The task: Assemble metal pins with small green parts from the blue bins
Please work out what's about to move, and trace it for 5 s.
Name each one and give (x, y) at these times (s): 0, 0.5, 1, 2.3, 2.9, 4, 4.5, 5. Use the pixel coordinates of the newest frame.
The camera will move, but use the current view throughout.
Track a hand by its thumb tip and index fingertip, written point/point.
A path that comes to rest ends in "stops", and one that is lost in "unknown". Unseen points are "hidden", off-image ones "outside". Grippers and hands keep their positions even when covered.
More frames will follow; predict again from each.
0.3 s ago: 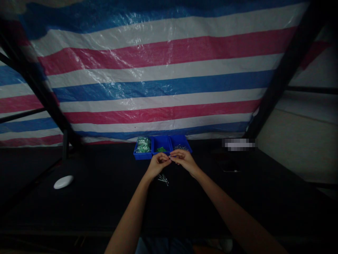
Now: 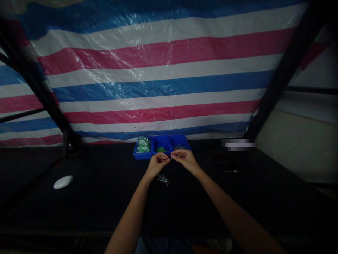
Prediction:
metal pin: (171, 158) (181, 149) hidden hidden hidden hidden hidden hidden
metal pin: hidden (161, 167) (161, 167) (170, 157) stops
left hand: (171, 160)/(168, 159) (166, 155)/(164, 155) (161, 152)/(160, 153) (171, 161)/(171, 161) (170, 160)/(169, 159) (174, 163)/(173, 161) (172, 161)/(173, 161) (169, 158)/(171, 161)
right hand: (173, 156)/(172, 154) (183, 149)/(183, 145) (167, 165)/(164, 163) (172, 156)/(169, 154) (169, 159)/(168, 157) (171, 155)/(170, 157) stops

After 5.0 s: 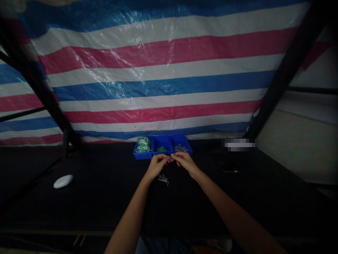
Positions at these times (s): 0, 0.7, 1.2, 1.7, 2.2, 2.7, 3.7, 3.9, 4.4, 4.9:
metal pin: (171, 157) (167, 157) (176, 150) (176, 150) hidden hidden hidden hidden hidden hidden
metal pin: (161, 169) (161, 169) (161, 169) (161, 169) (161, 169) (166, 158) (169, 157) (169, 157) (169, 157) (172, 158)
left hand: (170, 158)/(172, 160) (167, 156)/(169, 161) (166, 154)/(168, 156) (162, 152)/(163, 153) (159, 151)/(160, 151) (161, 152)/(162, 153) (171, 159)/(170, 159) (171, 160)/(170, 158) (170, 159)/(170, 157) (172, 160)/(173, 160)
right hand: (172, 155)/(171, 159) (172, 158)/(167, 157) (180, 150)/(176, 147) (179, 151)/(176, 148) (164, 169)/(161, 168) (169, 159)/(169, 160) (170, 158)/(168, 156) (170, 158)/(169, 157) (170, 158)/(169, 157) (172, 155)/(171, 157)

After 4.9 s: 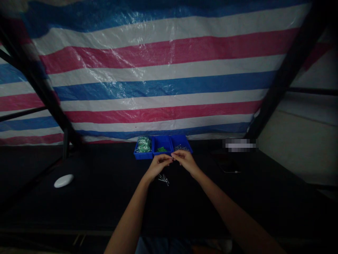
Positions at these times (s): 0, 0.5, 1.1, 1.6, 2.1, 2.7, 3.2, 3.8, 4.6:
metal pin: (173, 158) (173, 158) (172, 157) (170, 158) (178, 149) hidden hidden hidden hidden
metal pin: hidden hidden hidden hidden hidden (166, 178) (166, 178) (168, 166) (170, 158)
left hand: (172, 160)/(173, 160) (172, 160)/(174, 159) (172, 160)/(172, 160) (171, 159)/(171, 158) (169, 157)/(170, 157) (162, 152)/(163, 153) (162, 151)/(163, 153) (163, 152)/(164, 153) (171, 158)/(172, 162)
right hand: (172, 155)/(172, 157) (172, 155)/(172, 160) (172, 156)/(172, 155) (171, 160)/(169, 157) (180, 150)/(180, 150) (171, 164)/(169, 160) (170, 187)/(162, 173) (170, 171)/(167, 164) (171, 160)/(171, 157)

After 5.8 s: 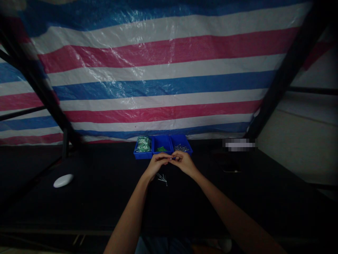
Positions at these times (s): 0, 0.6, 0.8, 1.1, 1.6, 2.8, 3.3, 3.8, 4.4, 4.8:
metal pin: (171, 159) (168, 159) (165, 159) (166, 157) (172, 155) (185, 147) (182, 148) hidden hidden hidden
metal pin: (166, 182) (166, 182) (166, 182) (166, 182) (166, 182) (166, 182) (166, 182) (166, 182) (169, 170) (171, 160)
left hand: (170, 160)/(173, 158) (168, 155)/(168, 155) (165, 153)/(166, 156) (166, 154)/(167, 160) (171, 159)/(173, 161) (167, 157)/(170, 156) (167, 157)/(170, 156) (163, 155)/(166, 153) (164, 155)/(166, 153) (170, 162)/(171, 161)
right hand: (170, 160)/(171, 159) (169, 162)/(170, 156) (168, 163)/(166, 161) (169, 161)/(166, 159) (177, 152)/(174, 150) (187, 147)/(186, 147) (184, 150)/(183, 149) (169, 183)/(165, 174) (171, 176)/(167, 168) (173, 161)/(172, 154)

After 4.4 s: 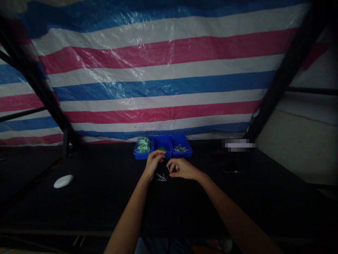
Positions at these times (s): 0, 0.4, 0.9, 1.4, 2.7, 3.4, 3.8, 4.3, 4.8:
metal pin: (169, 170) (171, 160) (172, 158) (171, 156) (171, 160) (167, 158) (172, 156) (175, 157) (184, 147)
left hand: (164, 155)/(166, 154) (170, 163)/(171, 161) (173, 161)/(173, 163) (170, 159)/(171, 160) (171, 160)/(173, 160) (166, 155)/(167, 158) (170, 159)/(172, 161) (174, 163)/(176, 164) (171, 159)/(174, 159)
right hand: (171, 177)/(167, 168) (173, 161)/(172, 155) (173, 159)/(173, 156) (174, 155)/(174, 155) (170, 164)/(172, 161) (171, 162)/(169, 160) (175, 155)/(173, 153) (177, 153)/(175, 154) (186, 146)/(184, 146)

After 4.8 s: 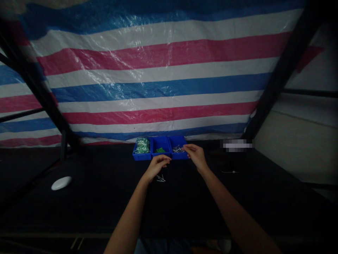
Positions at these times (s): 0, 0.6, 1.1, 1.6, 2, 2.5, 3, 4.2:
metal pin: hidden (163, 177) (163, 177) (163, 177) (162, 175) (165, 167) (169, 159) (168, 158)
left hand: (170, 160)/(172, 160) (167, 157)/(169, 157) (161, 153)/(162, 153) (161, 153)/(162, 153) (161, 153)/(162, 154) (161, 153)/(163, 154) (170, 160)/(171, 163) (169, 159)/(170, 161)
right hand: (184, 147)/(183, 147) (183, 150)/(182, 149) (165, 182)/(162, 173) (165, 182)/(161, 173) (165, 181)/(161, 174) (166, 172)/(164, 164) (170, 159)/(170, 156) (169, 158)/(168, 159)

